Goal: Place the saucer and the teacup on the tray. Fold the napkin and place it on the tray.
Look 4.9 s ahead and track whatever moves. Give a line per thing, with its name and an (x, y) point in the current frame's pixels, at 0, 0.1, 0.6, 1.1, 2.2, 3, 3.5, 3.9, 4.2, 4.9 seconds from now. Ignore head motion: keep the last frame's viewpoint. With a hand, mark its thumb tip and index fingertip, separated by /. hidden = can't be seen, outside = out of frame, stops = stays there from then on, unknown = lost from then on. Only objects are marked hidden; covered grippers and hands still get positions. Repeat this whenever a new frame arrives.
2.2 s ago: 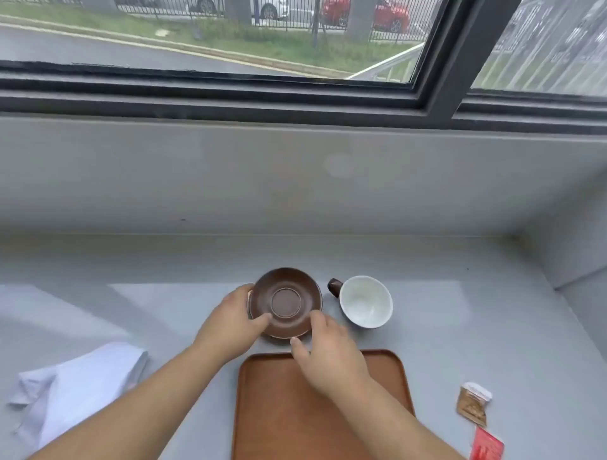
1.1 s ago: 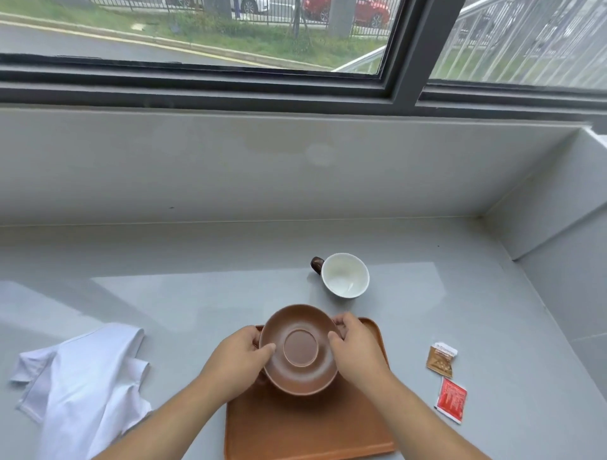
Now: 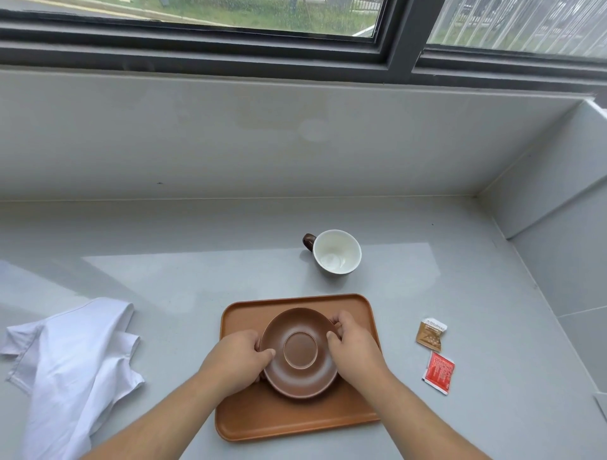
brown teacup with white inside: (336, 252) (336, 252) (336, 252) (336, 252) (312, 316) (303, 348) (280, 359) stops
white cloth napkin: (76, 372) (76, 372) (76, 372) (76, 372) (76, 372) (76, 372) (76, 372) (55, 382) (58, 379) (41, 356)
left hand: (272, 348)/(258, 358) (272, 348)/(258, 358) (272, 349)/(257, 358) (271, 340)/(256, 346) (273, 321)/(267, 321) (261, 359)/(261, 343) (79, 416)/(78, 382) (6, 418)/outside (8, 405)/outside outside
right hand: (331, 333)/(329, 323) (332, 333)/(329, 323) (331, 333)/(329, 324) (333, 329)/(330, 321) (336, 316)/(327, 303) (321, 330)/(326, 312) (99, 395)/(110, 374) (0, 446)/(33, 421) outside/(20, 428) outside

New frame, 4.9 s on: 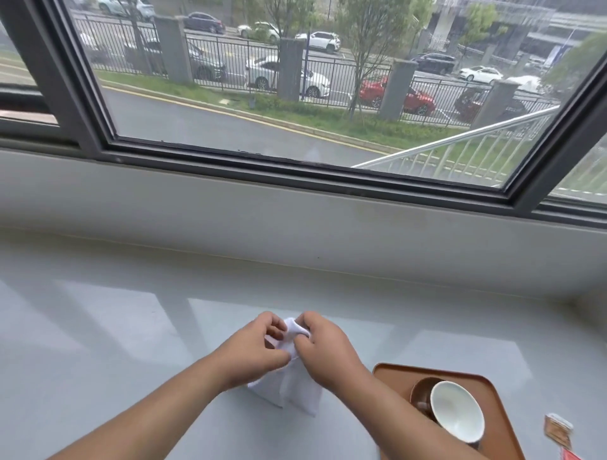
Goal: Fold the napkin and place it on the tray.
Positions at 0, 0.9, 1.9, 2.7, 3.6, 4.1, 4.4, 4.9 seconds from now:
white cloth napkin: (289, 372) (265, 338) (291, 331) (268, 350) (299, 271) (275, 440) (268, 451) (269, 405)
left hand: (290, 355)/(286, 335) (269, 292)/(272, 296) (247, 287)/(249, 292) (182, 290)/(183, 295) (152, 266)/(158, 267) outside outside (181, 372)/(174, 388)
right hand: (302, 336)/(294, 332) (309, 314)/(318, 292) (322, 277)/(346, 288) (383, 309)/(379, 312) (449, 290)/(447, 289) outside outside (370, 380)/(374, 390)

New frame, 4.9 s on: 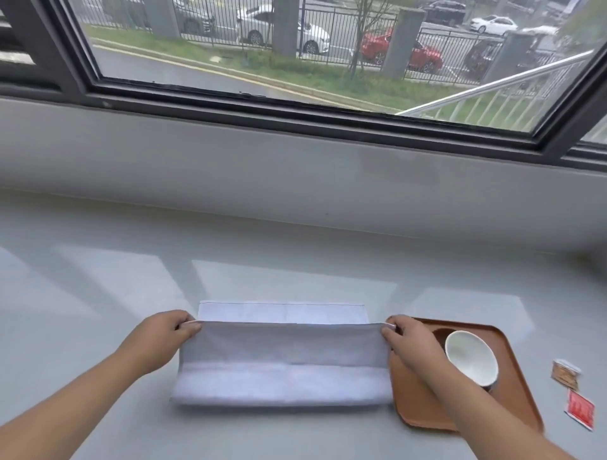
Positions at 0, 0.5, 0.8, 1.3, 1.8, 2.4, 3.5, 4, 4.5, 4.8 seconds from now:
white cloth napkin: (284, 356) (283, 344) (282, 345) (284, 345) (280, 338) (284, 314) (248, 315) (273, 334) (280, 371) (277, 345)
left hand: (195, 325)/(189, 341) (210, 300)/(199, 312) (204, 310)/(198, 300) (215, 399)/(220, 354) (211, 365)/(213, 358) (209, 303)/(200, 312) (187, 362)/(176, 360) (248, 390)/(257, 399) (250, 452)/(250, 376) (273, 383)/(260, 353)
right hand: (385, 331)/(390, 339) (369, 301)/(371, 309) (369, 304)/(369, 301) (370, 397)/(366, 375) (368, 333)/(366, 337) (366, 298)/(362, 299) (289, 328)/(284, 305) (283, 393)/(268, 378) (291, 407)/(294, 414) (288, 347)/(294, 362)

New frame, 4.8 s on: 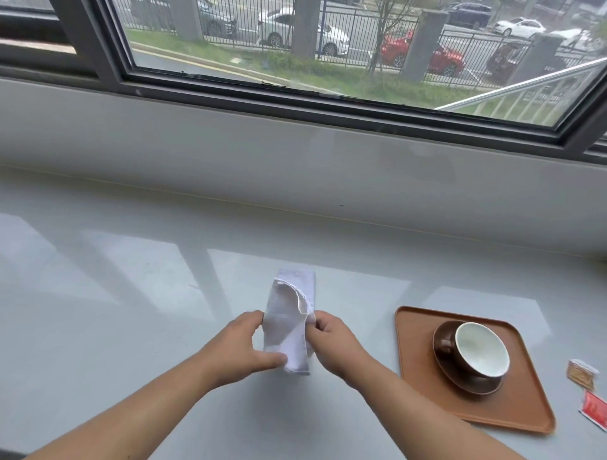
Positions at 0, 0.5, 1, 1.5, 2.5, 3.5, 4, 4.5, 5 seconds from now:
white cloth napkin: (289, 321) (294, 307) (293, 305) (293, 305) (293, 316) (293, 318) (307, 318) (398, 341) (416, 363)
left hand: (285, 355)/(273, 328) (283, 296)/(281, 298) (287, 283)/(278, 286) (274, 347)/(279, 326) (279, 343)/(283, 331) (282, 319)/(275, 285) (313, 312)/(309, 312) (379, 349)/(376, 350) (403, 374)/(388, 377)
right hand: (301, 322)/(305, 339) (300, 296)/(298, 296) (312, 282)/(319, 292) (305, 356)/(303, 339) (311, 328)/(320, 335) (303, 306)/(315, 308) (314, 301)/(320, 297) (407, 321)/(407, 318) (423, 338)/(429, 342)

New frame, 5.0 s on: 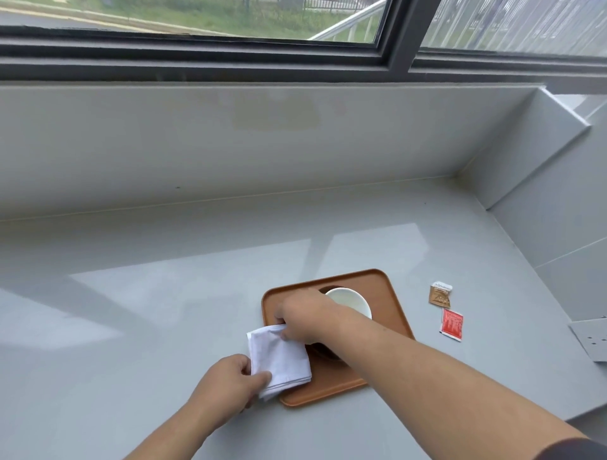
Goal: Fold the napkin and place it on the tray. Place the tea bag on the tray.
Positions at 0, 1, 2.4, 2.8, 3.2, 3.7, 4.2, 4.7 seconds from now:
white cloth napkin: (279, 359) (301, 367) (295, 370) (299, 363) (299, 363) (298, 365) (294, 363) (291, 354)
left hand: (264, 381)/(250, 389) (289, 381)/(262, 394) (297, 394)/(268, 398) (279, 352)/(248, 373) (277, 343)/(252, 361) (288, 370)/(256, 369) (293, 387)/(258, 379) (336, 281)/(312, 288)
right hand: (285, 327)/(291, 328) (294, 336)/(306, 331) (277, 331)/(283, 317) (319, 413)/(310, 380) (334, 421)/(321, 386) (321, 404)/(312, 370) (306, 418)/(306, 374) (428, 320)/(422, 312)

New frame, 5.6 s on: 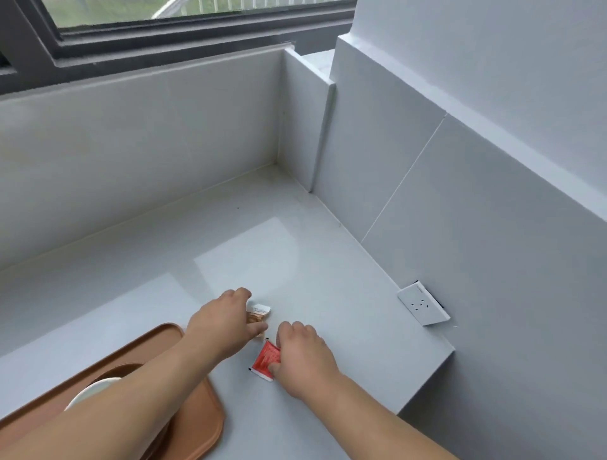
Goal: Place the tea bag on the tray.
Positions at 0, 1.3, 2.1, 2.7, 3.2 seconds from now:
tan and white tea bag: (257, 316) (150, 324) (149, 345) stops
red sachet: (267, 360) (206, 328) (173, 336) (177, 342) (173, 344)
left hand: (267, 318)/(248, 291) (145, 321)/(150, 304) (134, 336)/(122, 341) (129, 346)/(117, 346) (131, 346)/(117, 347)
right hand: (273, 361)/(283, 340) (207, 329)/(204, 322) (173, 333)/(179, 336) (177, 338)/(189, 343) (168, 335)/(192, 343)

